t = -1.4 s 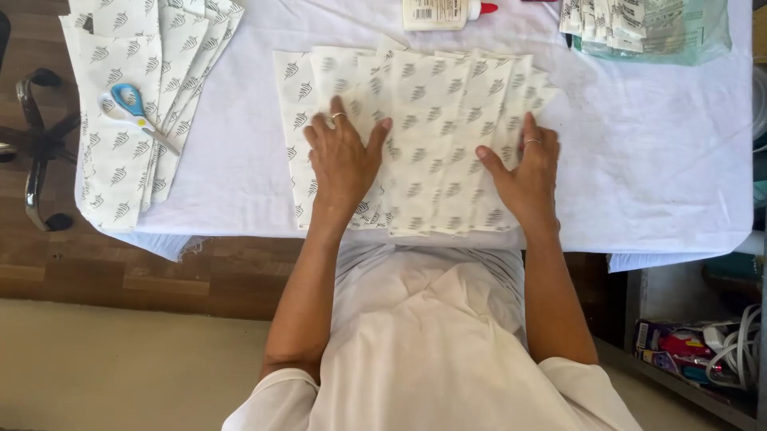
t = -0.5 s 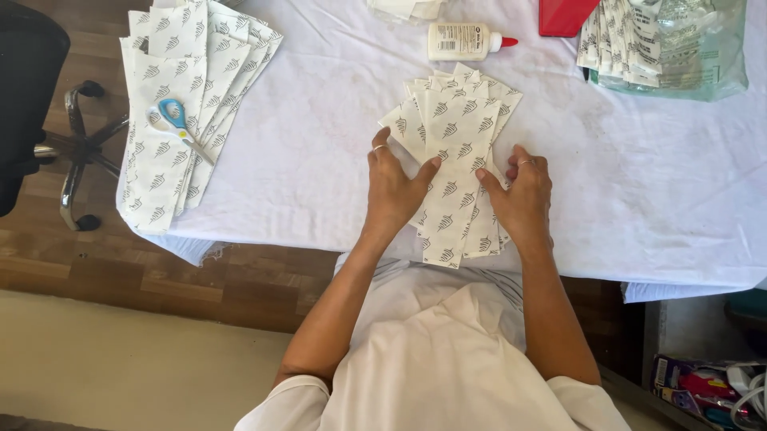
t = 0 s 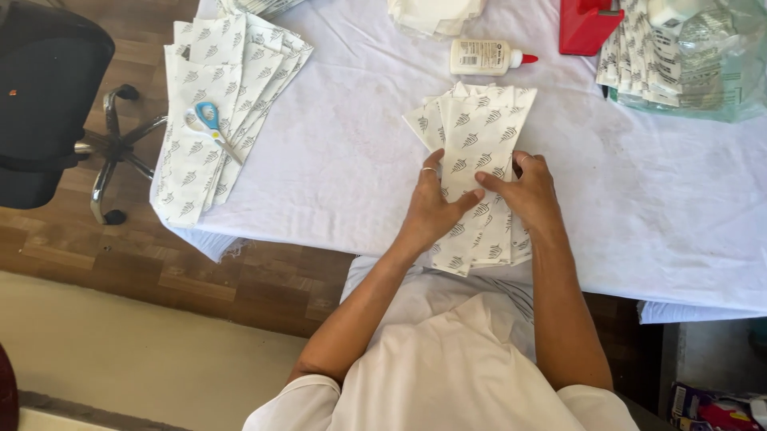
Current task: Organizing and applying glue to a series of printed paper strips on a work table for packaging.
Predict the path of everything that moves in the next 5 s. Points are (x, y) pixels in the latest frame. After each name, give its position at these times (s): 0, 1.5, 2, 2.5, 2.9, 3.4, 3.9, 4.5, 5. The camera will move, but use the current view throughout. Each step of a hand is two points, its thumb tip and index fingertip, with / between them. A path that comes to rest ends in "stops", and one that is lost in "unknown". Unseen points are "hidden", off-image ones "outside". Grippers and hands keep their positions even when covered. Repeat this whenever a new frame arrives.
stack of printed paper sleeves: (477, 174) (477, 169) (498, 174) (492, 166) (490, 167) (491, 166) (491, 188) stops
left hand: (483, 192)/(440, 153) (466, 169)/(449, 138) (263, 139)/(234, 124) outside outside outside (355, 168)/(324, 124) (27, 283)/(9, 270) outside
right hand: (476, 176)/(504, 163) (511, 220)/(549, 171) (564, 195)/(585, 188) (555, 198)/(578, 175) (552, 192)/(567, 177) (550, 198)/(572, 184) (544, 207)/(567, 184) (536, 202)/(554, 184) (540, 204)/(554, 189)

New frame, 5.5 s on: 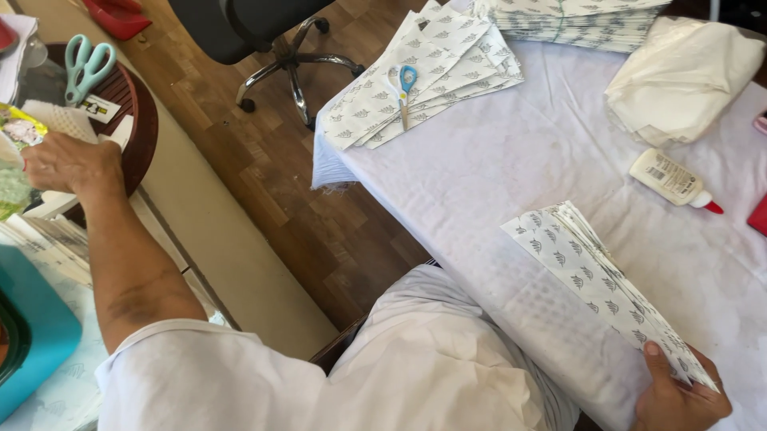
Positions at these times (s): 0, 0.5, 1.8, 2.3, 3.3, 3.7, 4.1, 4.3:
white microphone with black head: (50, 201) (56, 202) hidden (482, 52) (491, 28) outside outside outside
left hand: (99, 148)/(72, 155) (96, 172)/(74, 157) unknown

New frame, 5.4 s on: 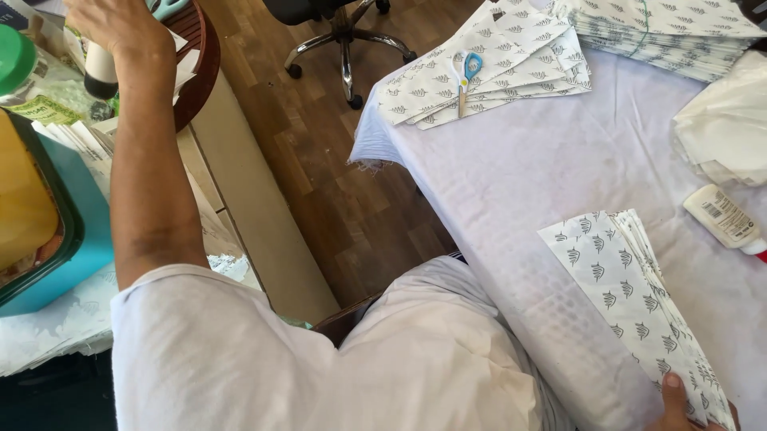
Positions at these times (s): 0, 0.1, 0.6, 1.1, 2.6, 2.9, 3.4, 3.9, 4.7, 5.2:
stack of printed paper sleeves: (633, 311) (633, 312) (635, 312) (630, 303) (680, 355) (669, 342) (677, 350) (670, 346) (670, 345) (653, 342)
white microphone with black head: (102, 66) (102, 76) (117, 104) hidden hidden hidden hidden hidden hidden hidden
left hand: (120, 34)/(124, 7) (128, 48)/(135, 24) (139, 59)/(110, 25) unknown
right hand: (683, 384)/(707, 393) (679, 383)/(702, 393) (669, 377)/(692, 384) (668, 372)/(693, 379) outside outside outside outside outside (685, 423)/(727, 423)

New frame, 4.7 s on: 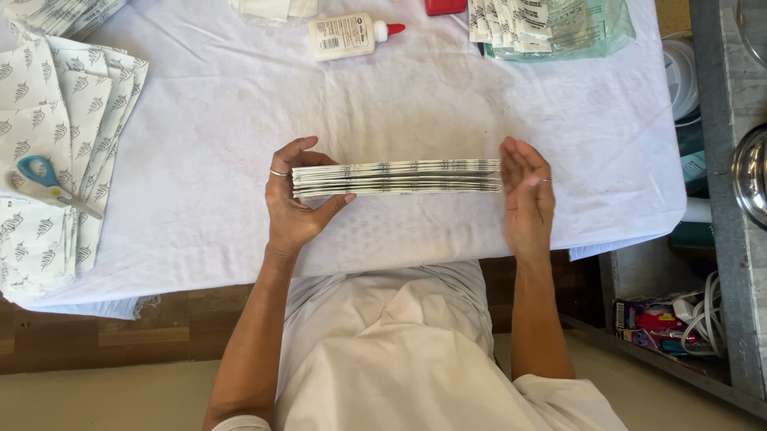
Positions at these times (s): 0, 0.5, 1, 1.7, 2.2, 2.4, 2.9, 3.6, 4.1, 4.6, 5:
stack of printed paper sleeves: (398, 178) (399, 181) (397, 191) (432, 371) outside hidden outside (432, 288) (367, 174) outside outside
left hand: (356, 193)/(311, 141) (352, 186)/(319, 144) (346, 187)/(322, 152) (497, 359)/(462, 321) (429, 401)/(411, 389) (328, 378)/(339, 371) (424, 357)/(428, 344) (366, 266)/(352, 278) (367, 184)/(360, 163) outside outside
right hand: (537, 179)/(520, 143) (473, 192)/(485, 163) (478, 199)/(486, 187) (489, 311)/(514, 268) (461, 383)/(474, 369) (529, 319)/(566, 285) (444, 344)/(435, 336) (574, 223)/(580, 204) (415, 257)/(410, 240) outside outside

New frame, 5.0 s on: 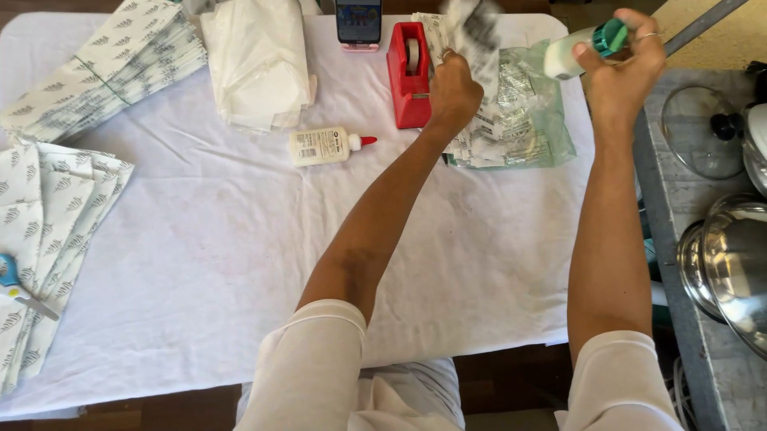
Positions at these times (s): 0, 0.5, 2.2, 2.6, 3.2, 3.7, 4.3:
stack of printed paper sleeves: (477, 60) (471, 80) (366, 170) stops
white bottle with green cap: (584, 50) (524, 81) hidden (401, 108) stops
blue and white scissors: (14, 289) (14, 289) (14, 289) (137, 268) (228, 242) (135, 235) (82, 247)
leaf-patterned paper sleeve: (14, 305) (14, 305) (25, 288) (105, 272) (176, 250) (275, 256) (329, 251)
leaf-patterned paper sleeve: hidden hidden (30, 193) (96, 182) (171, 174) (231, 191) (243, 231)
left hand: (461, 91)/(466, 63) (466, 123)/(478, 103) (61, 272)/outside (150, 258)/(91, 246) (206, 269)/(168, 244) (297, 279)/(270, 255) (357, 269)/(333, 238)
right hand: (572, 45)/(611, 16) (505, 93)/(530, 53) unknown

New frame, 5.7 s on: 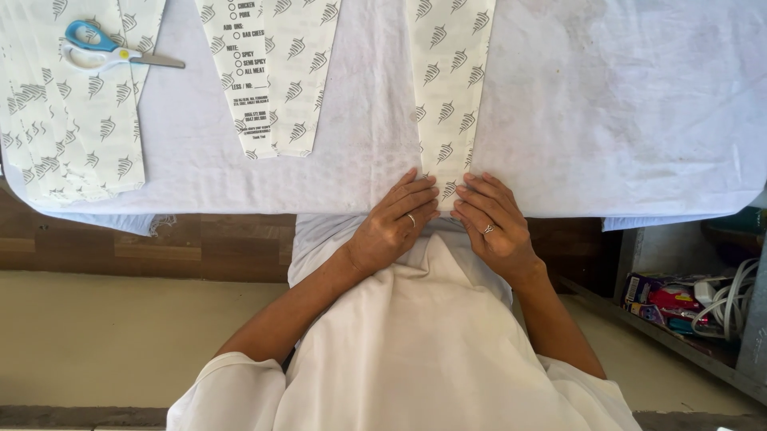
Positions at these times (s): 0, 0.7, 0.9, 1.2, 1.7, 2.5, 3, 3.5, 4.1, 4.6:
leaf-patterned paper sleeve: (448, 96) (450, 96) (461, 87) (531, 97) (658, 93) (649, 97) (649, 97) (667, 85) (719, 101) (709, 99)
leaf-patterned paper sleeve: (302, 60) (302, 60) (302, 60) (300, 41) (418, 53) (453, 95) (451, 95) (489, 87) (634, 84) (638, 83)
left hand: (439, 210)/(439, 201) (431, 199)/(439, 195) (422, 191)/(431, 193) (304, 137)/(309, 110) (437, 177)/(459, 158) (447, 212)/(446, 204) (447, 200)/(448, 191) (475, 195)/(492, 163) (602, 198)/(622, 168) (630, 208)/(631, 164)
right hand: (451, 211)/(453, 202) (481, 190)/(471, 189) (450, 197)/(449, 175) (503, 197)/(504, 176) (614, 196)/(616, 169) (459, 212)/(461, 204) (456, 202)/(464, 200) (597, 188)/(614, 167) (661, 198)/(675, 178) (665, 198)/(677, 181)

